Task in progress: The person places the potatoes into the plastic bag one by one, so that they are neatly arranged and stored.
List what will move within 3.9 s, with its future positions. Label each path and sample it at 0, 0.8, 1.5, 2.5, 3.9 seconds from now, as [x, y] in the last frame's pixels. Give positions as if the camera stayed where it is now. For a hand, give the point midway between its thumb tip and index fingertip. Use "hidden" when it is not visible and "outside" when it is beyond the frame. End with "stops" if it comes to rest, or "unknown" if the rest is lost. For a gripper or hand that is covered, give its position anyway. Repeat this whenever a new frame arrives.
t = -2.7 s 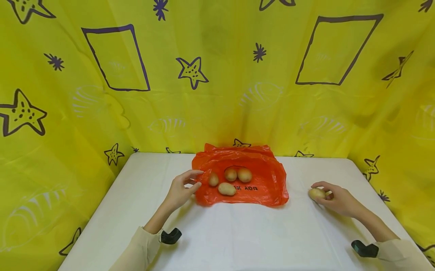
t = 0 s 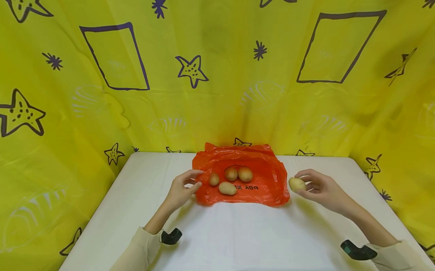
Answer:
pale yellow potato: [297, 184] [268, 182] [253, 182] [248, 186] [244, 187]
right hand: [300, 186] [271, 184] [255, 183] [248, 187] [247, 187]

